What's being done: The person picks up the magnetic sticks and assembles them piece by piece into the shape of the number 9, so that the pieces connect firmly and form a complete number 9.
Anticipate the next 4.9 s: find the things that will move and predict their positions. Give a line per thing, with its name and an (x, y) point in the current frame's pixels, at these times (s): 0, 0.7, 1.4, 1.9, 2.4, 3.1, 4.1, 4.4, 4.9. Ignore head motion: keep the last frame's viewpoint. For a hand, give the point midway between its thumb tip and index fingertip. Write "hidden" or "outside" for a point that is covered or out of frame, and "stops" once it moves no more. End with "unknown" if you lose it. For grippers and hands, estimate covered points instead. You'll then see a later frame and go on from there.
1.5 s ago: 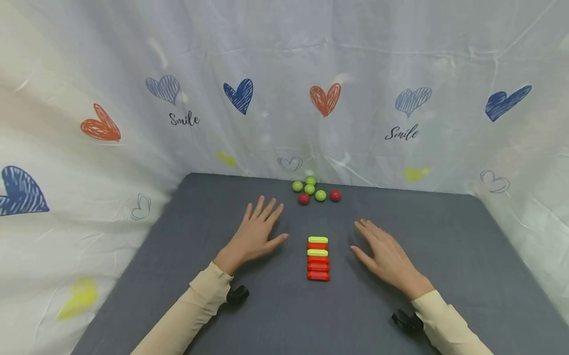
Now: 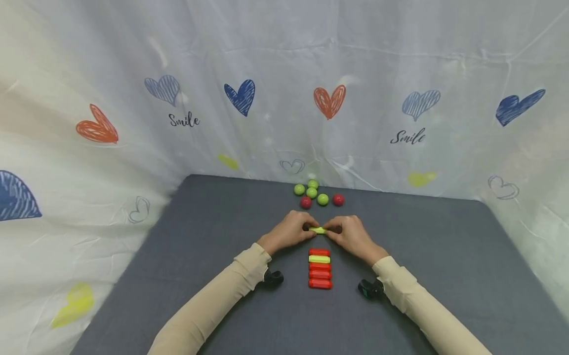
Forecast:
yellow-green magnetic stick: (319, 231) (319, 226) (322, 224) (323, 223) (323, 222) (325, 218) stops
red magnetic ball: (338, 200) (337, 199) (336, 224) (336, 224) (336, 223) (340, 220) stops
red magnetic ball: (306, 202) (306, 202) (306, 202) (306, 202) (306, 202) (306, 202) (310, 216) stops
left hand: (316, 231) (316, 226) (319, 224) (319, 224) (320, 223) (308, 204) (311, 217) (311, 216) (311, 211)
right hand: (322, 231) (334, 198) (332, 224) (329, 225) (326, 225) (329, 221) stops

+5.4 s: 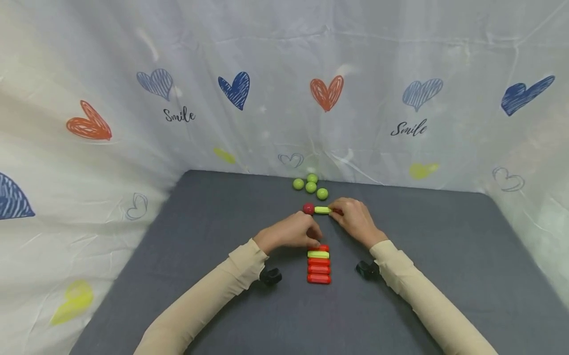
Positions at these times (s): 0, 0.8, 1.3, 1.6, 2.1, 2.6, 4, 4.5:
red magnetic stick: (320, 248) (310, 227) stops
green magnetic ball: (298, 183) (298, 183) (298, 183) (298, 183) (298, 183) (298, 183) (298, 184) (297, 216)
left hand: (319, 245) (310, 227) (307, 219) (307, 220) (307, 219) (307, 219) (300, 184) (297, 215)

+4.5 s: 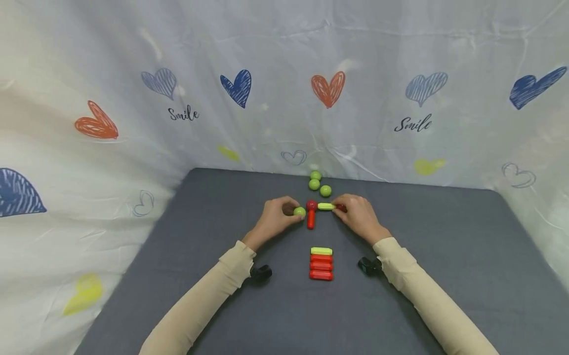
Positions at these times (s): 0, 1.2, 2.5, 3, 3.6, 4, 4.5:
yellow-green magnetic stick: (326, 206) (310, 210) stops
red magnetic ball: (341, 208) (326, 211) stops
red magnetic stick: (311, 220) hidden (302, 219) (293, 219) stops
green magnetic ball: (300, 213) (301, 235) (306, 231) stops
yellow-green magnetic stick: (322, 251) (322, 251) (322, 251) (322, 251) (321, 250) (326, 244) (326, 233)
left hand: (300, 212) (304, 237) (308, 234) stops
right hand: (330, 207) (307, 224) (315, 229) (321, 247) (320, 251) (327, 246) (327, 236)

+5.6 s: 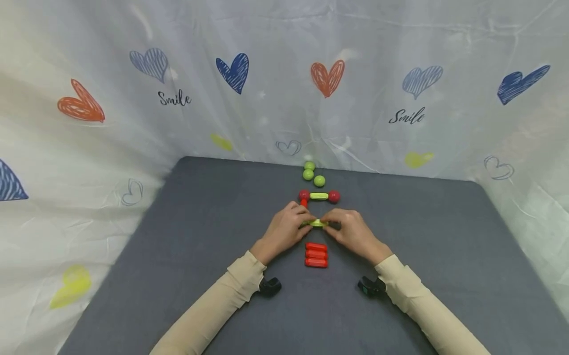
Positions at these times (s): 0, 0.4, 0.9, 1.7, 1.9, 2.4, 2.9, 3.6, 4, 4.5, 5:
green magnetic ball: (319, 180) (319, 180) (319, 180) (332, 178) (338, 193) (326, 220) stops
right hand: (320, 227) (328, 220) (328, 180) (330, 178) (335, 193) (322, 220) (321, 223) (326, 219) (318, 236) (312, 248) (310, 247)

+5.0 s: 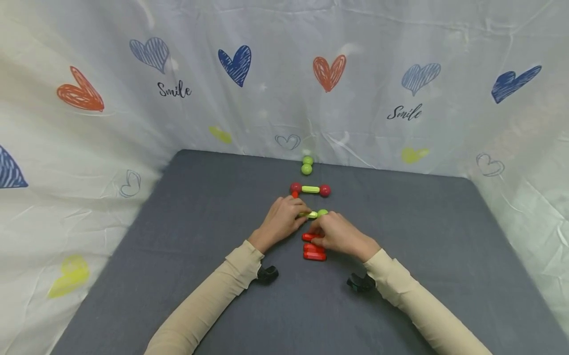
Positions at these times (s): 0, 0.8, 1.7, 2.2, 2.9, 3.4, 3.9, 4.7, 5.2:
red magnetic stick: (312, 237) (329, 201) (324, 202) stops
red magnetic stick: (314, 248) (314, 248) (314, 248) (314, 248) (314, 248) (314, 249) (321, 240) (324, 232) (325, 231)
left hand: (308, 215) (307, 215) (307, 217) (308, 217) (308, 217) (306, 216) (296, 217) stops
right hand: (309, 239) (328, 200) (324, 203) (330, 193) (313, 237) (309, 252) (317, 244) (323, 232) (321, 227)

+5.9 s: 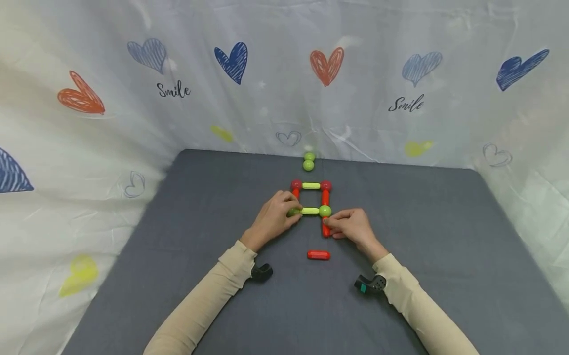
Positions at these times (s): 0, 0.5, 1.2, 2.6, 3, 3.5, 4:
green magnetic ball: (309, 165) (309, 165) (309, 165) (322, 240) (324, 241) stops
left hand: (300, 213) (300, 213) (306, 167) (321, 241) (323, 242) (323, 239) (318, 237)
right hand: (323, 223) (324, 223) (323, 223) (324, 222) (322, 220) (328, 227) (324, 240)

